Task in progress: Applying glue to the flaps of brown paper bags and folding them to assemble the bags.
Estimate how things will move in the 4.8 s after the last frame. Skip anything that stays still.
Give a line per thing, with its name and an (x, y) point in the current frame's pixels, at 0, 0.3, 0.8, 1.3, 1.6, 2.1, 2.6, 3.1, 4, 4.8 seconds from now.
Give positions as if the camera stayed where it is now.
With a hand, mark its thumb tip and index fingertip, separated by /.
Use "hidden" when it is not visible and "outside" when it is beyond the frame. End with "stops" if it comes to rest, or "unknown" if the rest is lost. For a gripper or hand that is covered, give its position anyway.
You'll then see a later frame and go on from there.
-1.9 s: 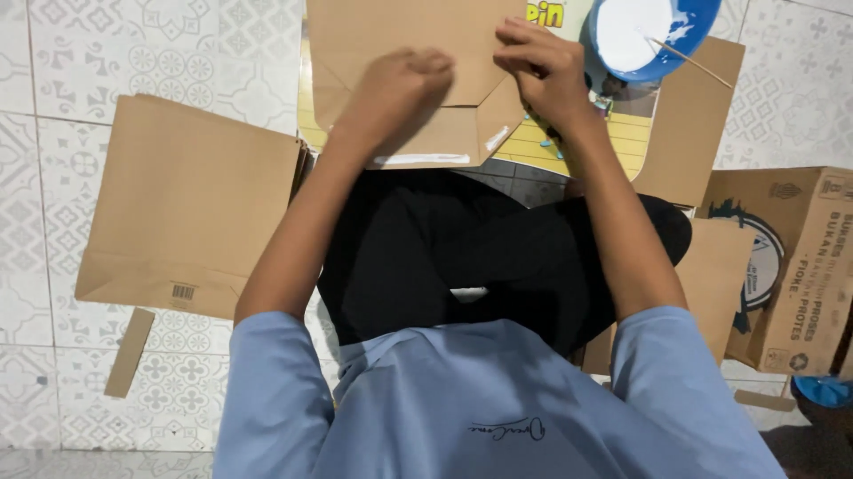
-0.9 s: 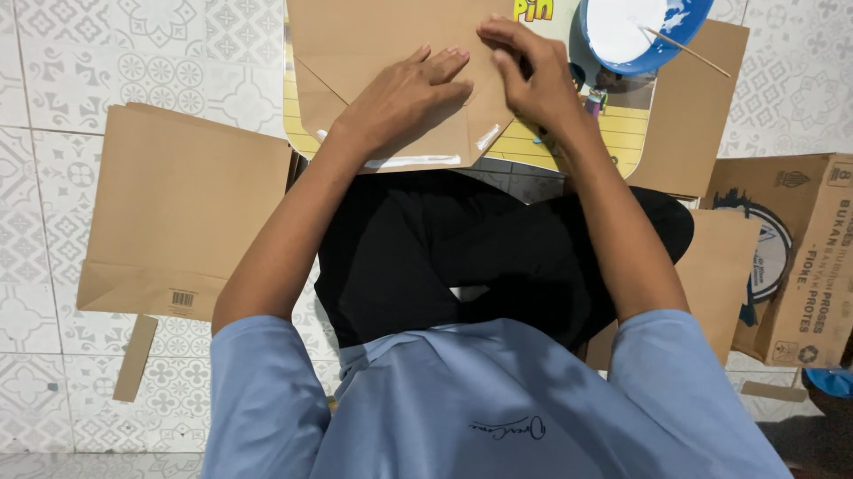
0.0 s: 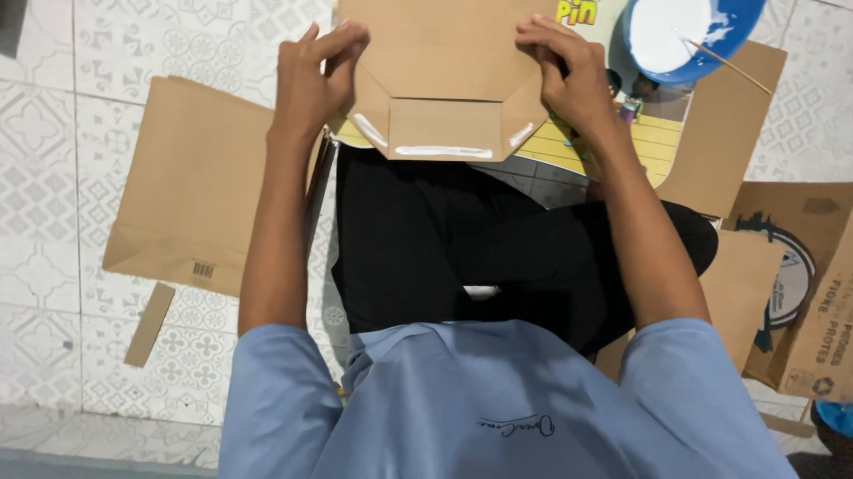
brown paper bag: (446, 37) (440, 35) (437, 35) (440, 27) (443, 28) (440, 30) (449, 27) (454, 33) (448, 24) (445, 18)
left hand: (356, 52)/(367, 37) (375, 75)/(353, 23) (392, 152)/(381, 70) (389, 120)/(374, 70) (373, 85)/(366, 42) (361, 84)/(364, 49) (378, 103)/(375, 57) (385, 110)/(381, 54) (375, 119)/(378, 58) (362, 98)/(369, 55)
right hand: (544, 57)/(519, 40) (523, 63)/(517, 36) (508, 162)/(512, 90) (518, 130)/(515, 87) (516, 102)/(509, 44) (399, 122)/(367, 108) (445, 125)/(413, 118) (563, 136)/(530, 111) (422, 130)/(371, 116) (424, 100)/(397, 59)

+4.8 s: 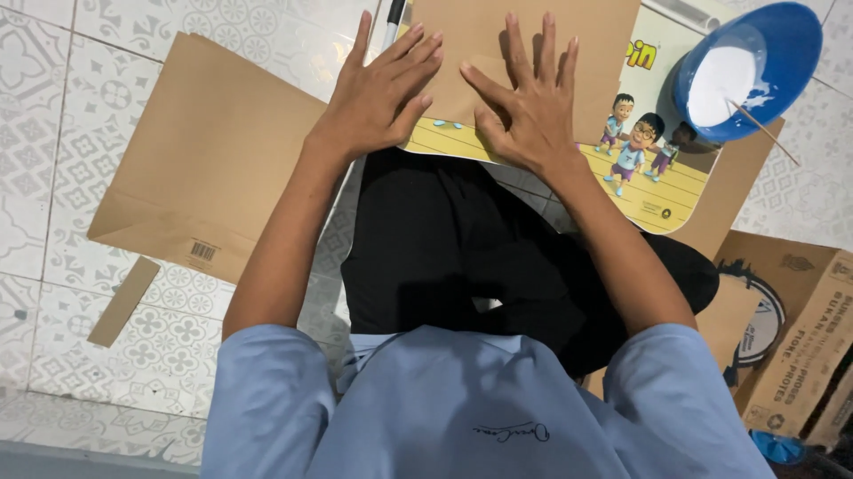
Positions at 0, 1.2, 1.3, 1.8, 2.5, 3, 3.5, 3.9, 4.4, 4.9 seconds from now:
brown paper bag: (522, 33) (418, 10) (427, 32) (441, 70) (440, 67) (440, 66) (436, 61) (436, 63) (446, 59) (443, 68)
left hand: (426, 97)/(440, 54) (478, 149)/(471, 109) (494, 169)/(486, 131) (515, 170)/(512, 111) (515, 173)/(521, 117) (512, 173)/(518, 119) (514, 159)/(511, 121) (514, 158)/(524, 120) (525, 120)/(524, 109) (531, 123)/(537, 71)
right hand: (476, 108)/(458, 62) (482, 130)/(471, 97) (496, 148)/(482, 121) (522, 187)/(507, 165) (538, 100)/(531, 72) (550, 65)/(548, 30) (524, 160)/(516, 128) (547, 80)/(555, 35) (541, 146)/(543, 105) (546, 97)/(546, 47)

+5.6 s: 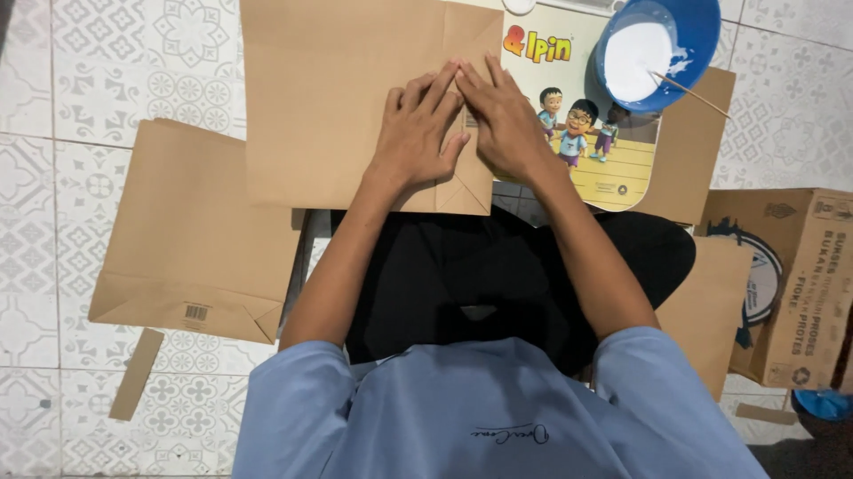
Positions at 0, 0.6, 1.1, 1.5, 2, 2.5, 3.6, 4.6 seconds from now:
brown paper bag: (371, 104) (369, 103) (367, 104) (364, 100) (368, 101) (364, 99) (372, 92) (371, 84)
left hand: (464, 135)/(451, 105) (462, 137)/(451, 106) (446, 109)/(451, 84) (441, 111)/(439, 59) (442, 111)/(437, 60) (436, 103)/(436, 56) (438, 94)/(439, 39) (438, 76)/(440, 28)
right hand: (475, 107)/(457, 72) (490, 69)/(482, 29) (476, 142)/(454, 106) (470, 156)/(457, 120) (491, 69)/(480, 28) (463, 121)/(444, 83) (469, 54)/(474, 2) (469, 79)/(454, 32)

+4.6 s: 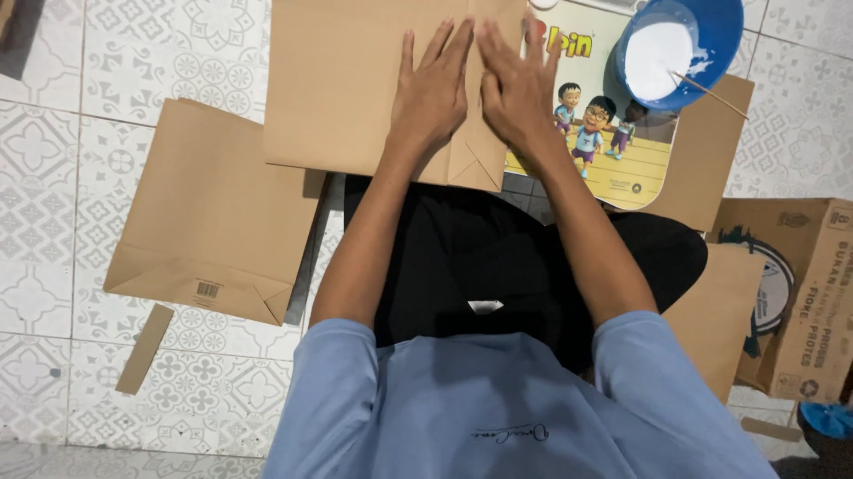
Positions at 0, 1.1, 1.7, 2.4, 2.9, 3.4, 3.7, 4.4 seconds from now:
brown paper bag: (393, 73) (391, 69) (362, 94) (374, 148) (257, 212) (210, 236) (223, 225) (243, 218)
left hand: (461, 69)/(466, 22) (468, 72)/(480, 30) (427, 197)/(381, 178) (346, 268)/(306, 225) (141, 295)/(92, 274) (129, 287)/(91, 267) (136, 282)/(108, 260) (152, 248)/(112, 255)
right hand: (491, 74)/(480, 27) (489, 201)/(491, 161) (420, 223)/(420, 217) (474, 203)/(497, 173) (314, 298)/(310, 274) (244, 314)/(251, 308) (233, 346)/(196, 322) (250, 340)/(219, 316)

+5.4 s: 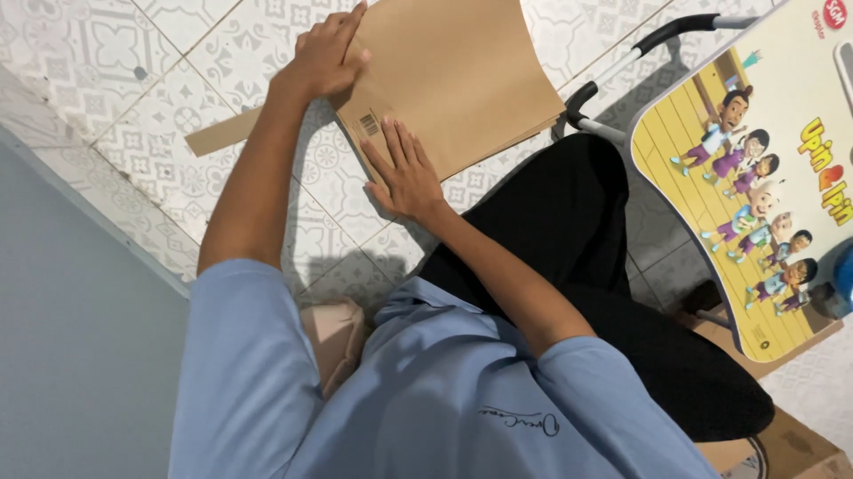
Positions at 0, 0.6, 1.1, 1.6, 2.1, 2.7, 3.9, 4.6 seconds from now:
brown paper bag: (443, 77) (435, 70) (431, 74) (474, 53) stops
brown paper bag: (796, 343) (796, 343) (796, 343) (796, 343) (796, 343) (796, 343) outside outside
left hand: (363, 58)/(361, 5) (346, 75)/outside (360, 93)/outside (438, 30)/outside (737, 391)/(738, 388) (787, 407)/(746, 365) outside outside
right hand: (367, 182)/(365, 137) (366, 203)/(374, 152) (391, 227)/(398, 184) (463, 230)/(460, 215) (711, 385)/(718, 390) (760, 416)/(776, 422) outside outside

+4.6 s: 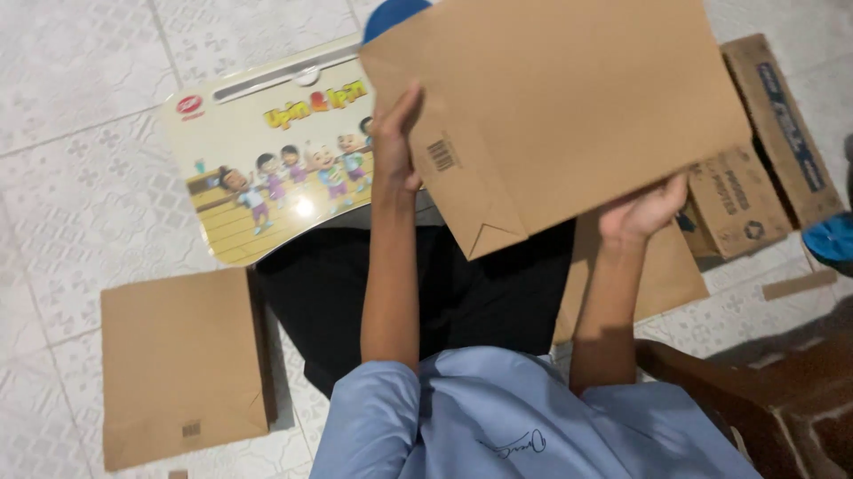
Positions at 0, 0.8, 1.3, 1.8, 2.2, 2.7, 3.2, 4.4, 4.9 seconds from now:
brown paper bag: (560, 106) (292, 116) (306, 109) (303, 108) (307, 113) (309, 113) (291, 97) (282, 89) (282, 92)
thin wooden glue stick: (483, 59) (483, 59) (483, 59) (483, 59) (483, 59) (483, 59) (483, 59) (428, 23) (444, 38)
left hand: (416, 92)/(411, 73) (284, 211)/(244, 196) (315, 197)/(290, 195) (311, 200)/(299, 210) (303, 205)/(295, 207) (302, 136)/(281, 111) (311, 136)/(275, 107) (316, 123)/(276, 100) (316, 124)/(276, 101)
right hand: (683, 161)/(663, 135) (339, 168)/(342, 135) (349, 178)/(351, 173) (318, 172)/(320, 135) (292, 153)/(287, 110) (306, 139)/(285, 109) (419, 109)/(422, 98) (426, 11)/outside (455, 20)/(471, 20)

